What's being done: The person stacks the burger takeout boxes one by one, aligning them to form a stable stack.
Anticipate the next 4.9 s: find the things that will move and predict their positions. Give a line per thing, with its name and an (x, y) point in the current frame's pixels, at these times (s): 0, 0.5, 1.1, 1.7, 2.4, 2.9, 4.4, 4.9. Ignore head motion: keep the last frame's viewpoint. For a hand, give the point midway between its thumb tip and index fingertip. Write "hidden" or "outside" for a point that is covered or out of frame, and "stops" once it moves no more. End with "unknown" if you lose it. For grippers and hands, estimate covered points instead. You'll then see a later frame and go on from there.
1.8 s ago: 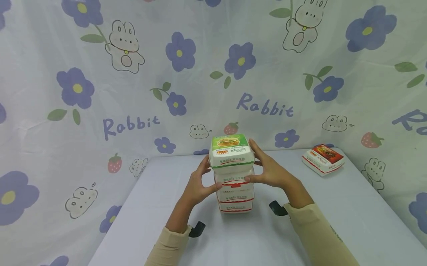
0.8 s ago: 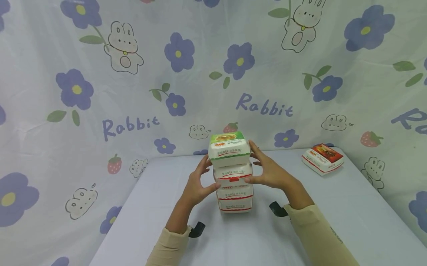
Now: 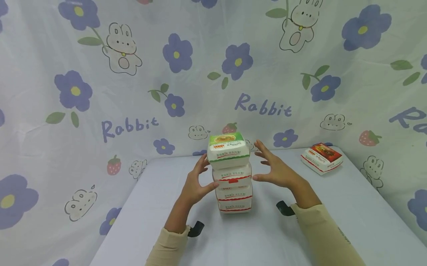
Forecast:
red-topped burger box: (322, 159) (322, 159) (321, 156) (320, 158) (320, 158) (319, 158) (287, 135) (277, 125)
left hand: (206, 167) (203, 165) (201, 160) (202, 156) (201, 155) (203, 156) (202, 151) (203, 148)
right hand: (247, 159) (272, 157) (311, 153) (320, 159) (322, 161) (320, 161) (292, 138) (280, 126)

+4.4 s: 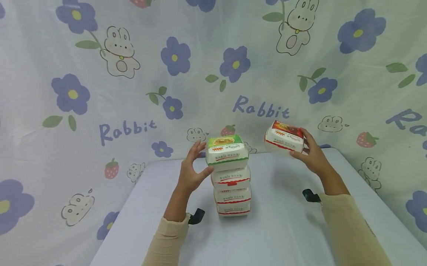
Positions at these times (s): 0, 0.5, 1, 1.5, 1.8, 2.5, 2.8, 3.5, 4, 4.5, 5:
red-topped burger box: (285, 137) (274, 127) (253, 123) (238, 126) (229, 128) (224, 129) (224, 131) (225, 133) (223, 133) (224, 133) (225, 136)
left hand: (200, 154) (201, 151) (201, 148) (204, 142) (202, 137) (199, 139) (199, 141) (199, 143) (199, 143) stops
right hand: (289, 140) (278, 128) (259, 121) (243, 121) (235, 122) (232, 126) (232, 127) (233, 130) stops

